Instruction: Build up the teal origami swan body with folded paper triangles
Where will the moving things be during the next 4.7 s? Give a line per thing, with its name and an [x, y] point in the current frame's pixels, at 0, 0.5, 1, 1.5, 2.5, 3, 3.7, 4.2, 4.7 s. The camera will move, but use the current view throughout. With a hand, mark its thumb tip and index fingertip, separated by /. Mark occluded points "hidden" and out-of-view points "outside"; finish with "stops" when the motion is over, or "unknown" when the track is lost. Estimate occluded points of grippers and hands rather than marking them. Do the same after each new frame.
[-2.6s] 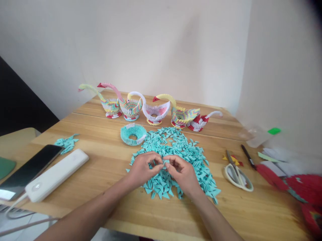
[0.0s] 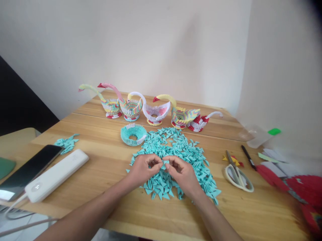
teal folded paper triangle: [165, 163] [165, 163] [165, 165] [165, 166] [164, 166] [164, 165] [165, 163] [161, 160] [160, 155]
left hand: [161, 164]/[161, 167] [162, 164]/[160, 167] [165, 163]/[160, 170] [165, 162]/[161, 170] [164, 162]/[161, 170] [166, 162]/[161, 168] [165, 162]/[162, 161] [162, 159]/[162, 161] [161, 155]/[158, 156]
right hand: [166, 164]/[162, 160] [167, 163]/[162, 160] [166, 163]/[162, 161] [166, 164]/[163, 161] [166, 164]/[162, 161] [166, 163]/[162, 161] [167, 161]/[165, 158] [175, 170]/[170, 168] [159, 190]/[158, 192]

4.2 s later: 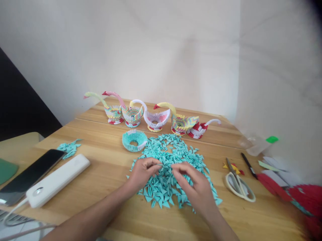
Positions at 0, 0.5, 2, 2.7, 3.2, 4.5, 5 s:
right hand: [174, 176]/[170, 174] [159, 195]/[157, 197] [165, 166]/[165, 167] [164, 165]/[165, 171] [164, 166]/[167, 173] [165, 167]/[161, 169] [163, 168]/[159, 170]

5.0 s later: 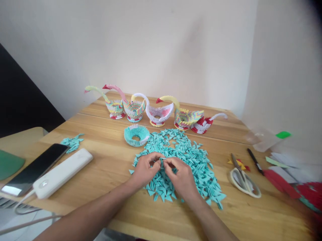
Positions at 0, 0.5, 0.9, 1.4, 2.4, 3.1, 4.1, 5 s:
teal folded paper triangle: [163, 160] [164, 156] [165, 162] [164, 158] [165, 159] [169, 156] [165, 161] [163, 162]
left hand: [161, 161]/[165, 159] [163, 163]/[164, 154] [163, 165]/[165, 154] [161, 163]/[165, 151] [162, 162]/[165, 153] [161, 159]/[163, 149] [163, 159]/[162, 163] [161, 162]/[161, 165]
right hand: [166, 164]/[162, 165] [168, 160]/[165, 156] [166, 162]/[162, 161] [166, 161]/[163, 157] [167, 160]/[164, 157] [172, 157]/[170, 150] [168, 158]/[165, 157] [167, 161]/[164, 163]

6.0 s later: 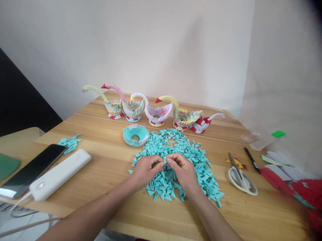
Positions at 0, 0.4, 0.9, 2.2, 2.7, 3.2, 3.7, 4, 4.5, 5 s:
teal folded paper triangle: [165, 160] [164, 160] [166, 158] [164, 158] [165, 160] [165, 160] [167, 162] [166, 162] [173, 150] [151, 132]
left hand: [162, 163]/[162, 170] [166, 160]/[162, 162] [165, 161]/[162, 161] [161, 157]/[161, 160] [163, 160]/[164, 163] [164, 161]/[164, 163] [164, 162]/[165, 165] [164, 162]/[165, 166] [139, 142]/[139, 134] [135, 145]/[131, 129]
right hand: [167, 158]/[166, 160] [167, 159]/[164, 158] [170, 159]/[166, 153] [169, 160]/[166, 159] [168, 161]/[163, 160] [168, 162]/[162, 159] [169, 160]/[167, 166] [169, 161]/[167, 166] [175, 149]/[173, 152] [152, 133]/[152, 134]

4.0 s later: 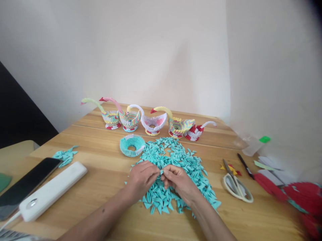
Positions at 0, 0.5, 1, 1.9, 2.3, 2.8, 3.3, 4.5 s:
teal folded paper triangle: [162, 172] [168, 159] [148, 142] [165, 152] [164, 152] [165, 153] [162, 155] [160, 155]
teal origami swan body: [132, 145] [132, 145] [134, 144] [149, 153] stops
left hand: [160, 172]/[161, 176] [135, 153]/[136, 145] [133, 156]/[128, 139] [152, 165]/[142, 137] [152, 166]/[143, 137] [153, 165]/[143, 138] [152, 165]/[144, 138] [151, 163]/[144, 137]
right hand: [165, 170]/[164, 176] [170, 158]/[169, 162] [148, 143]/[149, 143] [169, 151]/[166, 151] [166, 151]/[163, 154] [167, 153]/[164, 154] [165, 153]/[164, 156] [165, 156]/[159, 156]

